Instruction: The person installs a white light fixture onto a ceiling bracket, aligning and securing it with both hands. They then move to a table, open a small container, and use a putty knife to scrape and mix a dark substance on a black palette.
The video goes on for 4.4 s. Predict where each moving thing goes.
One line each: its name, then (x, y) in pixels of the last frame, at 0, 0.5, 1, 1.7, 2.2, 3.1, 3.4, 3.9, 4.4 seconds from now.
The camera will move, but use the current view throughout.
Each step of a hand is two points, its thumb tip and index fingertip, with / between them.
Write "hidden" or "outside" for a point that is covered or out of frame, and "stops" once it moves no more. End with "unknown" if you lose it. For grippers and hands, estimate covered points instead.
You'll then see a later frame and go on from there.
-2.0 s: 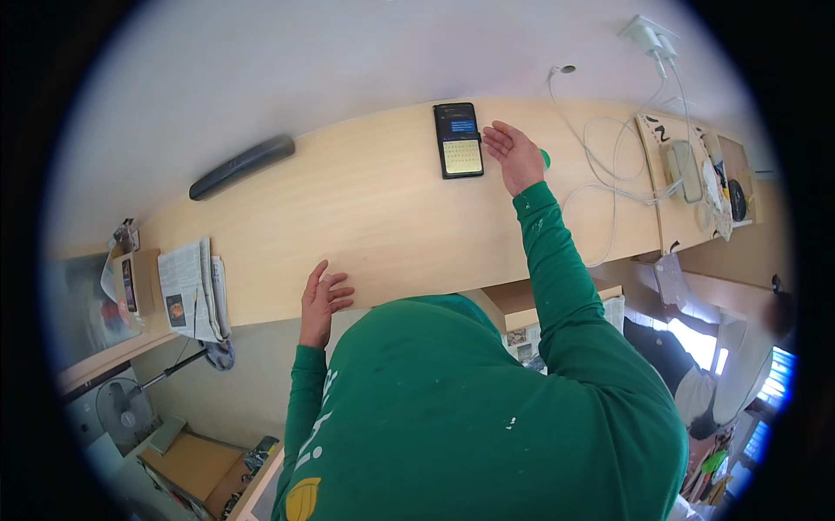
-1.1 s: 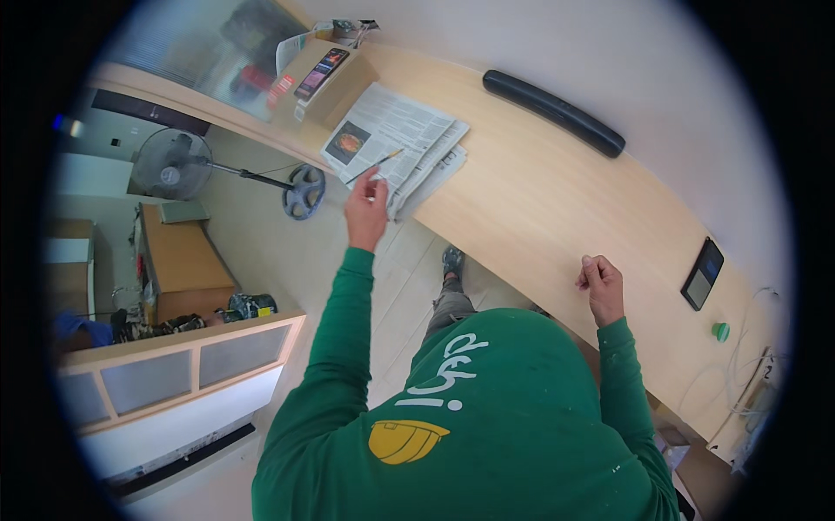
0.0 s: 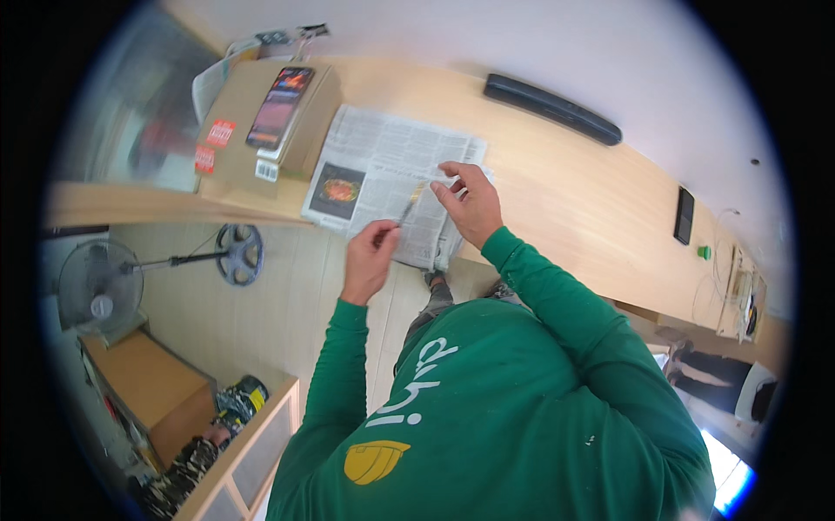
stack of folded newspapers: (395, 182) (412, 181) (465, 196) (463, 187) (268, 191) (268, 191) (268, 191) (268, 191) hidden
small thin paintbrush: (410, 206) (345, 189) (404, 203) (447, 199) (441, 200) (611, 228) (593, 266) (481, 237) (481, 237)
crumpled newspaper with dark picture: (219, 76) (219, 76) (219, 76) (219, 76) (218, 71) (457, 124) (475, 193) (458, 174) (458, 174)
cardboard boxes with fragile stickers: (264, 133) (264, 133) (264, 133) (264, 133) (264, 133) (264, 133) (264, 133) (264, 133) (313, 138)
smartphone with colorful lit screen: (280, 107) (280, 107) (280, 107) (280, 107) (280, 107) (280, 107) (280, 107) (280, 107) (344, 113)
left hand: (396, 233)/(395, 230) (338, 206)/(335, 209) (391, 222)/(388, 221) (442, 210)/(428, 188) (211, 79)/(201, 72) (408, 218)/(445, 211) (419, 250)/(441, 249) (198, 107)/(196, 102) (265, 124)/(288, 123)
right hand: (439, 187)/(449, 168) (456, 209)/(458, 203) (516, 232)/(521, 226) (548, 234)/(564, 218) (453, 244)/(438, 217) (632, 226)/(624, 209) (587, 268)/(588, 258) (426, 196)/(443, 172) (388, 142)/(394, 136)

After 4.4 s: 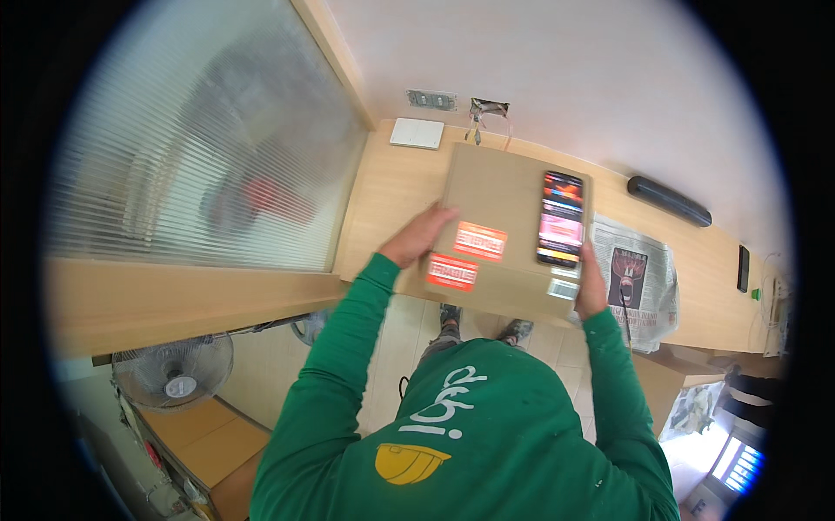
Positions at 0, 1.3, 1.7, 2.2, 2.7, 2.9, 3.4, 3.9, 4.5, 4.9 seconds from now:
cardboard boxes with fragile stickers: (509, 232) (570, 219) stops
smartphone with colorful lit screen: (561, 219) (614, 217) stops
white rectangular switch cover plate: (416, 133) (407, 212) (391, 211) (413, 138) (430, 113) (428, 109) (427, 109) (413, 112) (405, 117) (419, 112)
left hand: (455, 209)/(466, 207) (398, 203)/(415, 190) (361, 202)/(388, 198) (405, 140)/(395, 128) (418, 120)/(407, 112) (414, 114)/(405, 109) (400, 107)/(401, 109) (381, 108)/(388, 106) (408, 119)/(399, 102) (404, 117)/(398, 108)
right hand: (584, 245)/(571, 232) (413, 187)/(420, 141) (423, 152)/(446, 136) (436, 147)/(445, 138) (448, 122)/(457, 121) (451, 116)/(458, 117) (456, 118)/(450, 119) (443, 127)/(436, 132) (421, 129)/(428, 124) (445, 123)/(451, 118)

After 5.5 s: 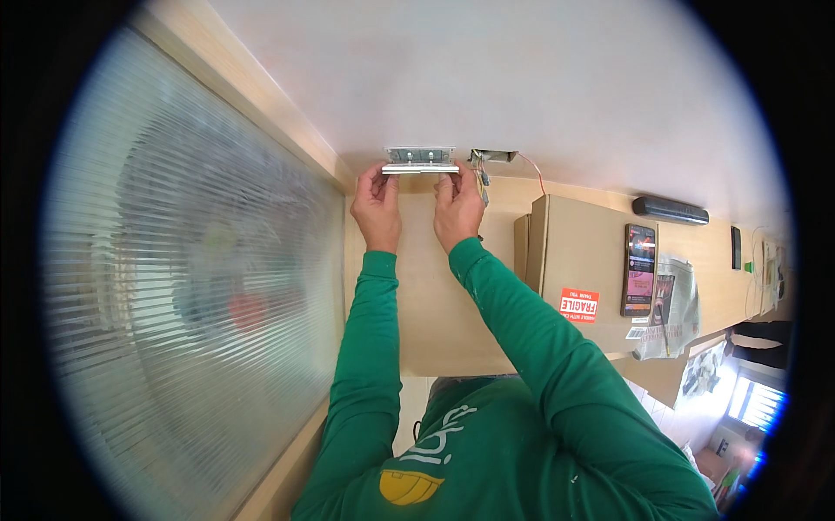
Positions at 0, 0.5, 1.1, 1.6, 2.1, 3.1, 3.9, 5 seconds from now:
white rectangular switch cover plate: (420, 168) (418, 162) (420, 160) (420, 156) (422, 159) (418, 165) (420, 161) (395, 235)
left hand: (394, 176)/(385, 165) (393, 171)/(385, 162) (392, 170)/(386, 166) (395, 164)/(386, 161) (409, 161)/(385, 161) (395, 172)/(384, 164) (411, 169)/(384, 162) (394, 233)/(385, 223)
right hand: (444, 178)/(453, 164) (441, 173)/(452, 162) (443, 170)/(453, 160) (444, 164)/(459, 161) (435, 166)/(458, 164) (436, 174)/(454, 164) (429, 169)/(454, 159) (433, 238)/(445, 213)

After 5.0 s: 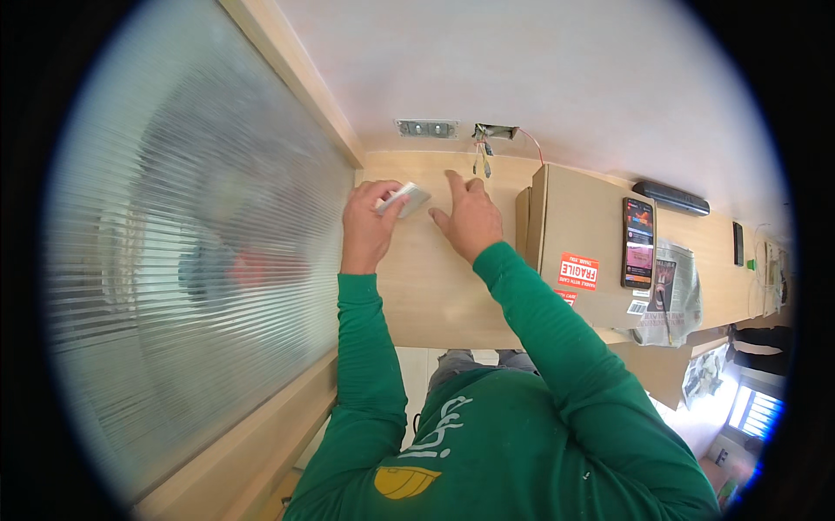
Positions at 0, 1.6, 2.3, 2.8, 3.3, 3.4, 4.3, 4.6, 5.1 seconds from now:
white rectangular switch cover plate: (403, 199) (419, 159) (425, 144) (427, 139) (430, 137) (430, 138) (426, 139) stops
left hand: (402, 197)/(394, 188) (410, 170)/(404, 134) (409, 144)/(420, 143) (412, 134)/(422, 142) (417, 132)/(426, 142) (416, 132)/(426, 141) (409, 131)/(425, 142) (410, 127)/(423, 145) (415, 154)/(388, 152)
right hand: (439, 206)/(452, 183) (455, 170)/(432, 169) (452, 149)/(436, 149) (444, 151)/(435, 146) (443, 147)/(432, 150) (443, 147)/(432, 150) (438, 147)/(434, 155) (439, 146)/(442, 157) (436, 147)/(441, 159)

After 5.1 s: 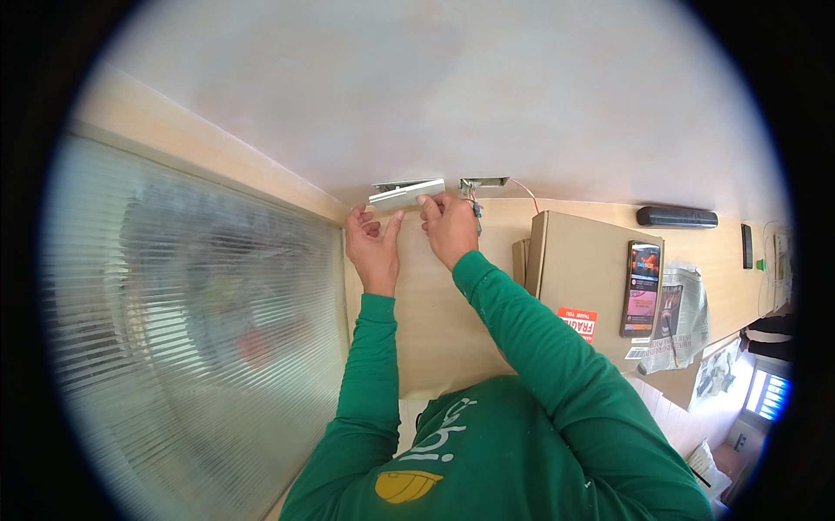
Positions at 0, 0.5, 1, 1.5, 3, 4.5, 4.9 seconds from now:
left hand: (398, 209)/(371, 208) (391, 204)/(371, 193) (394, 204)/(369, 191) (397, 199)/(366, 198) (403, 193)/(400, 199) (385, 202)/(385, 198) (383, 199)/(392, 196)

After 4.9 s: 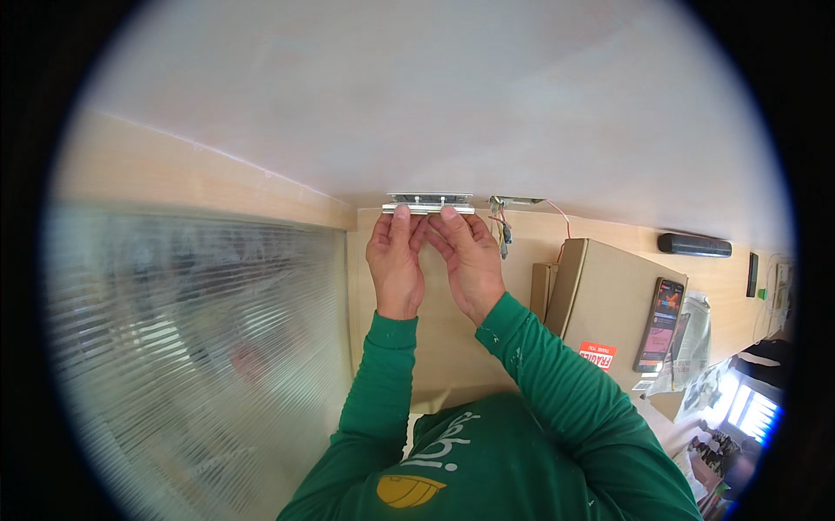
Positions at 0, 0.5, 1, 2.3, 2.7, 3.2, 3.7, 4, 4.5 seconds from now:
white rectangular switch cover plate: (428, 208) (426, 210) (426, 198) (424, 199) (428, 196) (431, 191) (431, 192) (434, 193) (440, 191)
right hand: (453, 209)/(447, 210) (450, 209)/(446, 212) (450, 197)/(439, 206) (456, 206)/(441, 216) (467, 200)/(443, 213) (461, 200)/(441, 210) stops

